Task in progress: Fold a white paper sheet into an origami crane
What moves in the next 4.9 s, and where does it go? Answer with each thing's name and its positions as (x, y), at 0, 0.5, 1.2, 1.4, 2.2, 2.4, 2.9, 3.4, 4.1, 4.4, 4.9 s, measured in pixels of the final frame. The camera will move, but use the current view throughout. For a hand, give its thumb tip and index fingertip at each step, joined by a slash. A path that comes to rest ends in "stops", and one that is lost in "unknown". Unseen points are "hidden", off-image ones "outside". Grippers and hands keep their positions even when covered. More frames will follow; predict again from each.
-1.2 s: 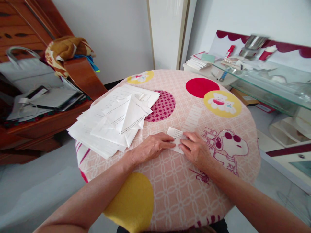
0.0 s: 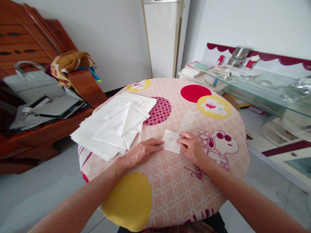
small folded white paper: (172, 141) (171, 142) (172, 139) (172, 142) (174, 150) (174, 150) (173, 147) stops
left hand: (157, 151)/(165, 150) (169, 132)/(170, 132) (175, 133)/(173, 133) (172, 135)/(170, 134) (166, 151)/(174, 149) (166, 151)/(174, 149) (169, 160)/(173, 152) (169, 156)/(170, 156) (167, 152)/(165, 156) stops
right hand: (182, 143)/(176, 145) (182, 143)/(178, 147) (178, 140)/(179, 126) (176, 137)/(174, 130) (173, 139)/(168, 138) (176, 142)/(174, 147) (180, 154)/(175, 158) (177, 156)/(176, 159) (177, 147)/(177, 152) (176, 146)/(176, 151) (175, 147)/(171, 150)

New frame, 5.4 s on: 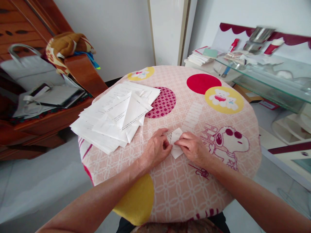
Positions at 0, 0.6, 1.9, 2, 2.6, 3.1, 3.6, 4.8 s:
left hand: (169, 145)/(168, 148) (170, 146)/(173, 147) (172, 149)/(176, 149) (172, 149)/(176, 149) (172, 149)/(177, 148) (171, 150)/(179, 147) (171, 150)/(184, 146) (165, 153)/(175, 151)
right hand: (180, 144)/(176, 150) (180, 144)/(176, 150) (190, 146)/(188, 146) (191, 146)/(189, 148) (192, 144)/(191, 148) (192, 145)/(191, 149) (198, 142)/(196, 144) (181, 148)/(177, 148)

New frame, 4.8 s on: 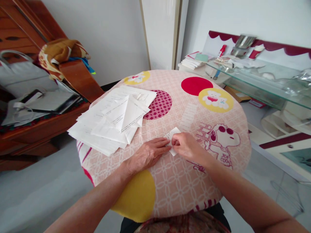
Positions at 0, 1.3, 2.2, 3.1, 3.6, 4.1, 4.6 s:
small folded white paper: (172, 138) (181, 149) (180, 150) (179, 147) stops
left hand: (164, 152)/(173, 149) (174, 152)/(177, 151) (175, 152)/(174, 149) (175, 152)/(176, 146) (175, 150)/(177, 146) stops
right hand: (179, 146)/(176, 147) (189, 150)/(183, 138) (190, 152)/(180, 150) (187, 149)/(181, 148) (185, 148)/(179, 146) stops

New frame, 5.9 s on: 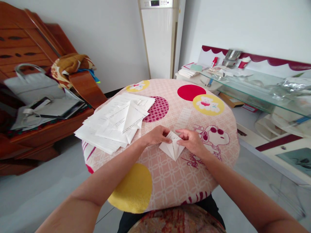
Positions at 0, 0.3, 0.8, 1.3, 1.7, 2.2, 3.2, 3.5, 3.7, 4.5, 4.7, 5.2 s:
small folded white paper: (173, 146) (178, 133) (171, 147) (173, 145) (173, 144) (173, 145) (173, 144) (173, 144) (173, 144) (174, 145) stops
left hand: (173, 142)/(171, 140) (174, 134)/(171, 134) (163, 148)/(171, 144) (168, 156)/(168, 155) (166, 150)/(165, 153) (166, 149)/(165, 153) (166, 149)/(165, 153) (166, 149)/(165, 153) (166, 150)/(165, 153) (167, 149)/(171, 151) (170, 152)/(174, 154) (169, 154)/(174, 155)
right hand: (177, 142)/(174, 133) (180, 134)/(179, 133) (177, 153)/(175, 154) (177, 153)/(177, 157) (179, 149)/(173, 150) (181, 150)/(174, 148) (180, 149)/(174, 152) (180, 149)/(174, 152) (180, 150)/(173, 152) (180, 150)/(173, 151) (179, 150)/(174, 154) (187, 149)/(188, 154)

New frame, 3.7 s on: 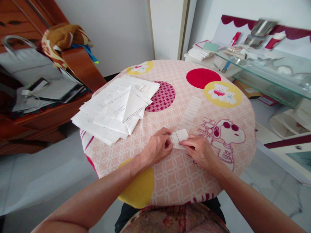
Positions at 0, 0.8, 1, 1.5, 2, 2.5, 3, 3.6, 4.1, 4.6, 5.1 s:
left hand: (170, 144)/(169, 148) (172, 143)/(175, 146) (175, 147)/(179, 150) (173, 150)/(178, 150) (175, 149)/(178, 150) (174, 149)/(178, 149) (174, 149)/(178, 149) (173, 150)/(179, 150) (173, 150)/(185, 148) stops
right hand: (186, 145)/(178, 147) (185, 145)/(178, 146) (185, 145)/(179, 148) (194, 145)/(194, 151) (193, 150)/(192, 152) (192, 151)/(196, 152) (194, 150)/(193, 153) (194, 150)/(193, 153) (196, 150)/(198, 154) (191, 148)/(190, 149) (194, 149)/(193, 150)

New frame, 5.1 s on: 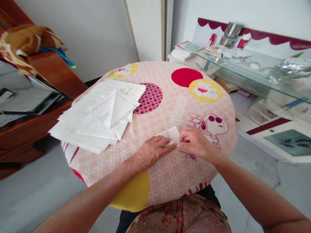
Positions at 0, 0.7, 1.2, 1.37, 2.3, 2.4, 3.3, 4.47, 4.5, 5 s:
small folded white paper: (172, 136) (171, 139) (171, 142) (173, 146) (167, 140) (168, 140) (172, 141) (173, 138) stops
left hand: (166, 149)/(175, 146) (152, 154)/(165, 151) (157, 152)/(163, 149) (160, 149)/(164, 147) (169, 131)/(169, 114) (170, 130)/(174, 116) (171, 149)/(172, 144) (168, 139)/(166, 141) stops
right hand: (185, 145)/(184, 146) (188, 147)/(187, 147) (168, 131)/(166, 132) (172, 135)/(170, 137) (177, 138)/(179, 135) (177, 139)/(179, 136) (176, 145)/(175, 149) (181, 150)/(176, 152) stops

